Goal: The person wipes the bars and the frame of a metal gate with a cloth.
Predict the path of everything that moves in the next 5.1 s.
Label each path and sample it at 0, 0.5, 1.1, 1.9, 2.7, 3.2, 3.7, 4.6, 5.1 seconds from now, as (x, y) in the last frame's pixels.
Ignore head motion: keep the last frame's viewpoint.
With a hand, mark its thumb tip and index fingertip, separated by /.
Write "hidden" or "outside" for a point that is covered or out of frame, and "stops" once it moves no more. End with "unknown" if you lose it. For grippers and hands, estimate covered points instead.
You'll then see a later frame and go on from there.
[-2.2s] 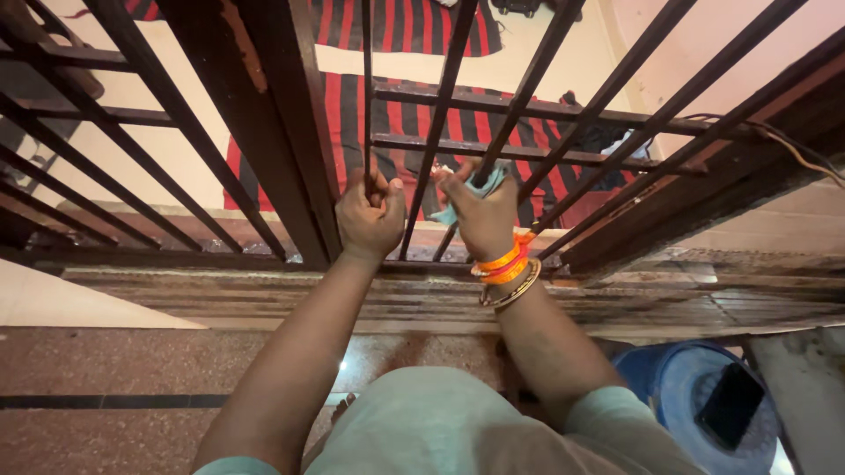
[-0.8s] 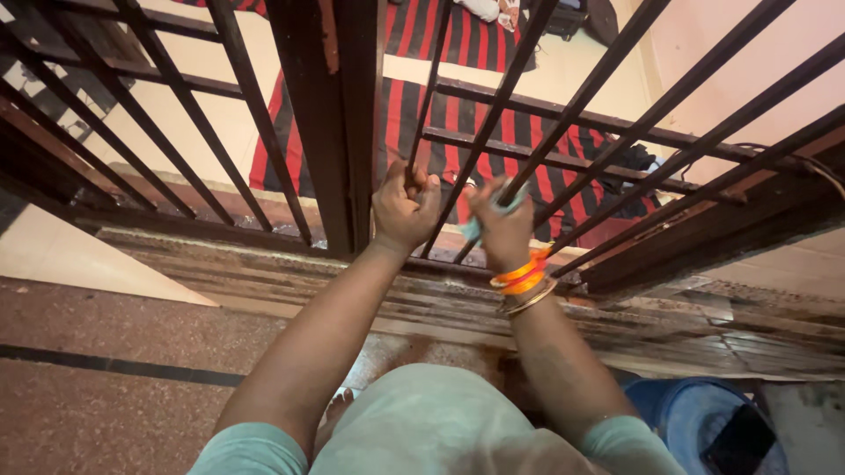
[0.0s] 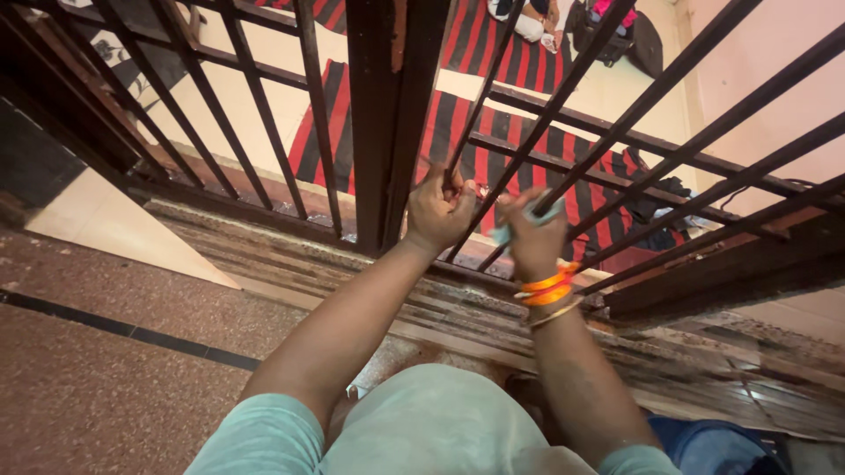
light blue cloth: (531, 216) (491, 254) (533, 218) (568, 285) (592, 216) (514, 270) (546, 246) (516, 267) (560, 230)
right hand: (506, 203)/(520, 203) (470, 242)/(482, 246) (515, 205)/(528, 194) (572, 269)/(568, 265) (591, 186)/(617, 182) (517, 242)/(511, 255) (547, 217)/(542, 229) (513, 243)/(514, 247) (555, 203)/(553, 205)

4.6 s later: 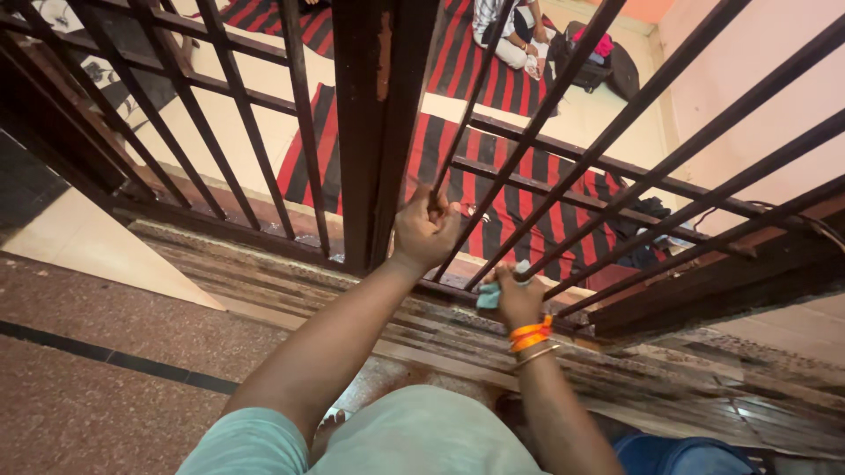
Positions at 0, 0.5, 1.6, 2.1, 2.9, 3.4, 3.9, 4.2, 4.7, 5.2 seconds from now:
light blue cloth: (502, 286) (544, 250) (561, 325) (553, 289) (558, 263) (529, 301) (627, 266) (539, 295) (603, 241) (525, 300)
right hand: (499, 262)/(500, 267) (538, 224)/(536, 226) (567, 305)/(563, 305) (583, 295)/(617, 285) (626, 261)/(601, 252) (538, 303)/(553, 296) (656, 286)/(639, 251) (560, 290)/(557, 277) (627, 226)/(643, 218) (530, 281)/(533, 275)

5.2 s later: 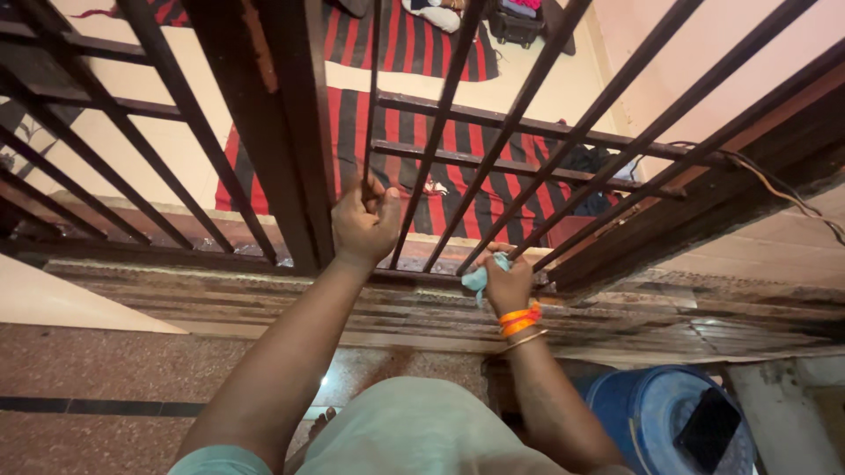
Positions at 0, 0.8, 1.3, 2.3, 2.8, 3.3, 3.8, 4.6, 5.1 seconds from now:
light blue cloth: (485, 273) (487, 274) (511, 254) (493, 270) (561, 220) (527, 242) (527, 246) (503, 259) (556, 217)
left hand: (393, 188)/(379, 195) (394, 187)/(380, 192) (395, 189)/(380, 192) (393, 189)/(380, 196) (394, 190)/(380, 197) (393, 194)/(379, 199) (385, 202)/(384, 215) (385, 208)/(393, 209) (383, 234)/(377, 247)
right hand: (487, 254)/(489, 247) (498, 235)/(498, 249) (509, 229)/(511, 234) (485, 263)/(500, 257) (537, 197)/(563, 194) (515, 225)/(528, 219) (508, 227)/(520, 232) (488, 243)/(499, 246) (537, 192)/(551, 196)

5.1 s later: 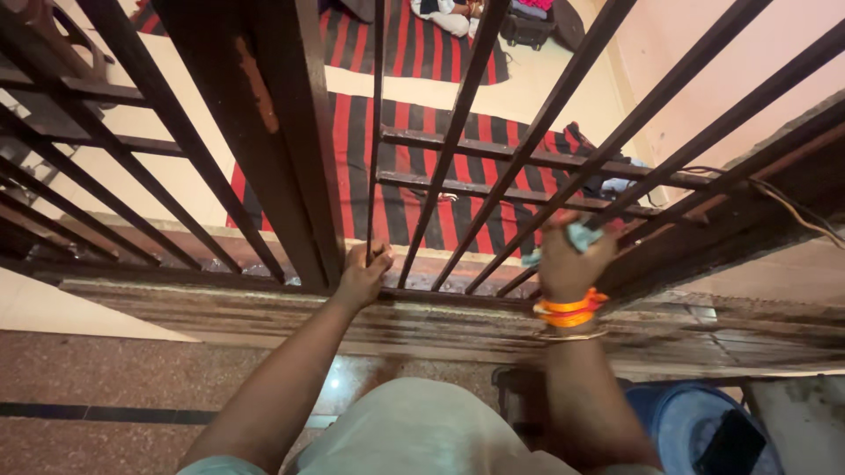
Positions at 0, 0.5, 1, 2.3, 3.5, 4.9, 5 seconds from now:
light blue cloth: (572, 240) (572, 241) (501, 285) (551, 258) (540, 263) (583, 301) (584, 292)
left hand: (391, 252)/(385, 265) (389, 249)/(384, 263) (380, 244)/(381, 254) stops
right hand: (552, 214)/(566, 218) (555, 224)/(561, 225) (490, 266)/(502, 275) (533, 239)/(547, 246) (526, 245)/(533, 249) (593, 302)/(600, 295) (600, 286)/(601, 277)

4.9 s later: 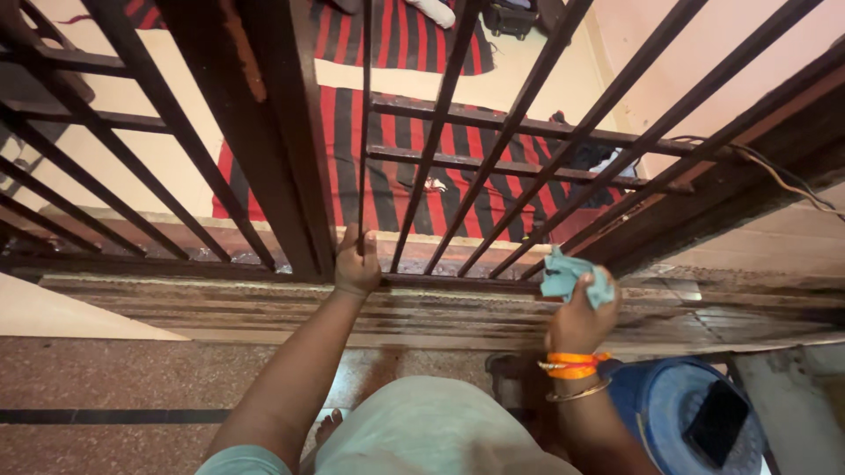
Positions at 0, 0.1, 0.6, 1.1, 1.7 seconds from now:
light blue cloth: (576, 277) (577, 269) (628, 210) (544, 263) (559, 248)
right hand: (586, 278)/(592, 271) (592, 262)/(593, 253) (603, 190)/(620, 183) (526, 260)/(529, 262) (541, 239)/(547, 246)

